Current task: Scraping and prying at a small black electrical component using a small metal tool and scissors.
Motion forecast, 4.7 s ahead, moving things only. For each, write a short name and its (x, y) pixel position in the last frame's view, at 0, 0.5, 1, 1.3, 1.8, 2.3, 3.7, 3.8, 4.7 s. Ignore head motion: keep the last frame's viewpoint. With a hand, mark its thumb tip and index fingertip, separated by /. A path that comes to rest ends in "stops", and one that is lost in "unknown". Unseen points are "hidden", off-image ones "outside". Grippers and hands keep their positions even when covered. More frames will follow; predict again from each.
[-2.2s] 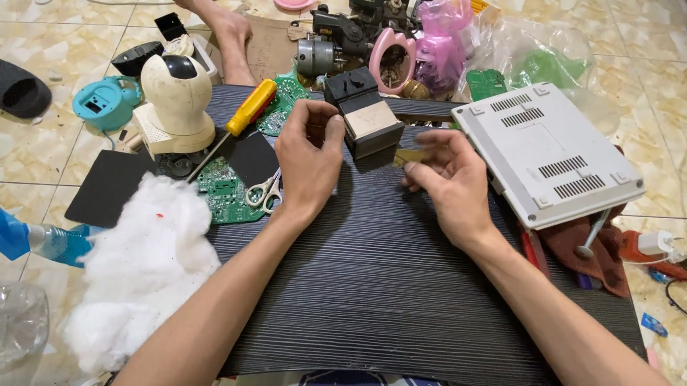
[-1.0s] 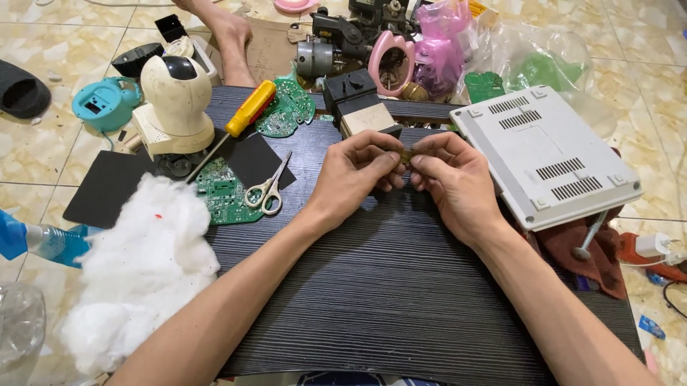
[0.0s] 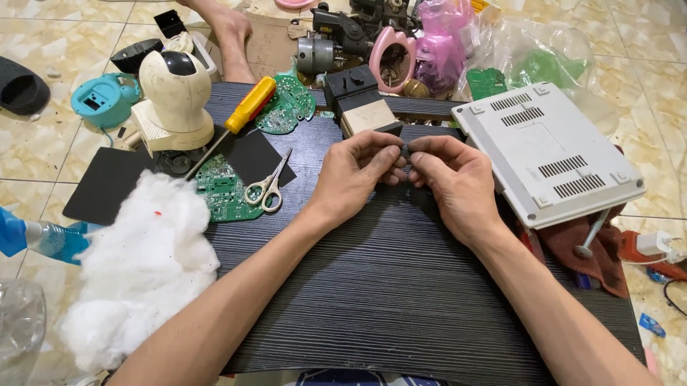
small piece of sandpaper: (405, 151) (404, 152) (402, 154) (404, 150) hidden hidden hidden hidden (333, 121)
small metal scissors: (269, 183) (269, 183) (269, 183) (269, 183) (269, 183) (274, 196) (371, 163) (372, 167) (366, 171)
left hand: (393, 149)/(401, 142) (392, 152)/(400, 147) (393, 154)/(401, 149) (395, 149)/(392, 140) (316, 127)/(322, 116) (299, 115)/(307, 103) (365, 142)/(363, 137) (365, 147)/(361, 139) (333, 129)/(320, 108)
right hand: (414, 157)/(411, 143) (414, 160)/(414, 148) (408, 160)/(410, 153) (411, 158)/(413, 149) (346, 204)/(339, 189) (292, 201)/(291, 189) (369, 179)/(378, 179) (373, 178)/(380, 179) (376, 178)/(366, 152)

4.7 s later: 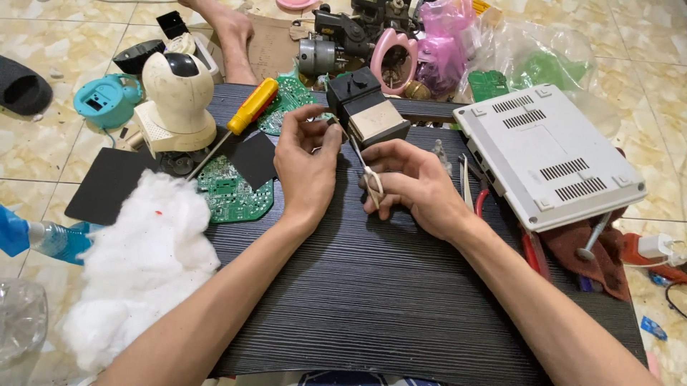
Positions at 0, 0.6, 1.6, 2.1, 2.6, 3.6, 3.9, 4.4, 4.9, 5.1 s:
small piece of sandpaper: (333, 121) (341, 121) (340, 121) (339, 121) (343, 123) (348, 127) (353, 130) (335, 120) (339, 135) (336, 129)
left hand: (333, 130)/(321, 109) (337, 124)/(334, 116) (333, 122)/(330, 115) (334, 122)/(333, 117) (338, 123)/(336, 115) (346, 127)/(345, 119) (351, 132)/(349, 124) (326, 124)/(329, 114) (331, 133)/(327, 128) (326, 127)/(321, 124)

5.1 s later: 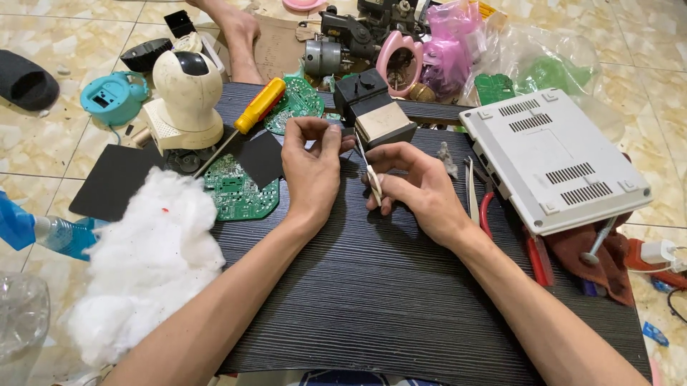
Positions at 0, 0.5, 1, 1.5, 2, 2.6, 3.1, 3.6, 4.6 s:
small metal scissors: (369, 172) (370, 168) (369, 168) (369, 168) (369, 167) (367, 169) (366, 171) (366, 170) (409, 178)
left hand: (333, 126)/(327, 123) (338, 130)/(333, 127) (336, 131)/(332, 126) (336, 130)/(331, 125) (337, 133)/(333, 126) (347, 132)/(335, 121) (345, 133)/(332, 122) (345, 133)/(332, 120) (349, 125)/(343, 114)
right hand: (379, 177)/(369, 154) (378, 175)/(369, 150) (376, 177)/(366, 149) (378, 177)/(368, 150) (378, 173)/(368, 149) (373, 178)/(366, 149) (374, 185)/(367, 150) (374, 184)/(367, 150) (413, 181)/(417, 176)

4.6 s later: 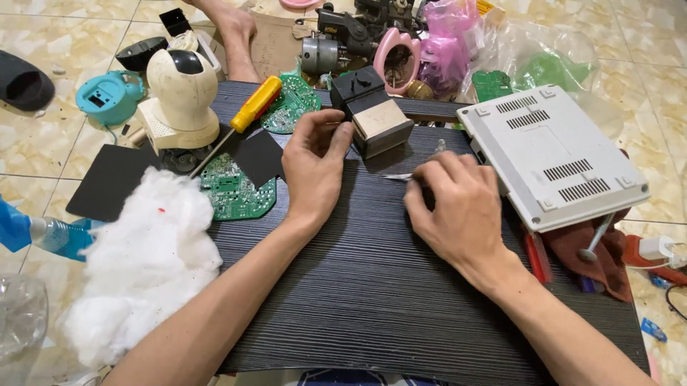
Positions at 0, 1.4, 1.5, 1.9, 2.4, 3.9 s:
small metal scissors: (408, 178) (433, 167) stops
left hand: (348, 125)/(342, 114) (397, 103)/(330, 77) (399, 109)/(336, 77) (380, 105)/(342, 72) (374, 101)/(345, 74) (366, 98)/(340, 72)
right hand: (412, 181)/(416, 176) (410, 141)/(408, 132) (409, 139)/(409, 131) (407, 149)/(406, 132) (403, 154)/(401, 138) (408, 150)/(408, 128)

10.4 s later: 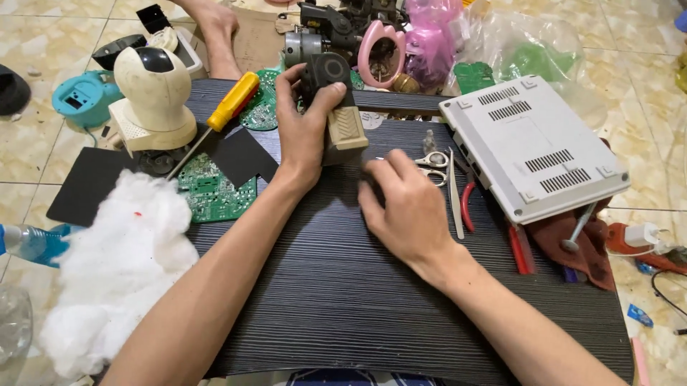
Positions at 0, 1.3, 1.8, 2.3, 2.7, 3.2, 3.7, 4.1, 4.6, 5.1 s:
left hand: (337, 92)/(314, 70) (342, 74)/(310, 62) (358, 92)/(315, 76) (355, 91)/(311, 66) (348, 89)/(306, 67) (356, 79)/(324, 58) (350, 90)/(314, 62) stops
right hand: (367, 185)/(366, 168) (389, 151)/(387, 146) (379, 145)/(373, 136) (368, 154)/(371, 144) (362, 155)/(366, 147) (371, 149)/(374, 140) (370, 153)/(373, 142) (371, 152)/(372, 142) (371, 149)/(372, 139) (378, 143)/(378, 133)

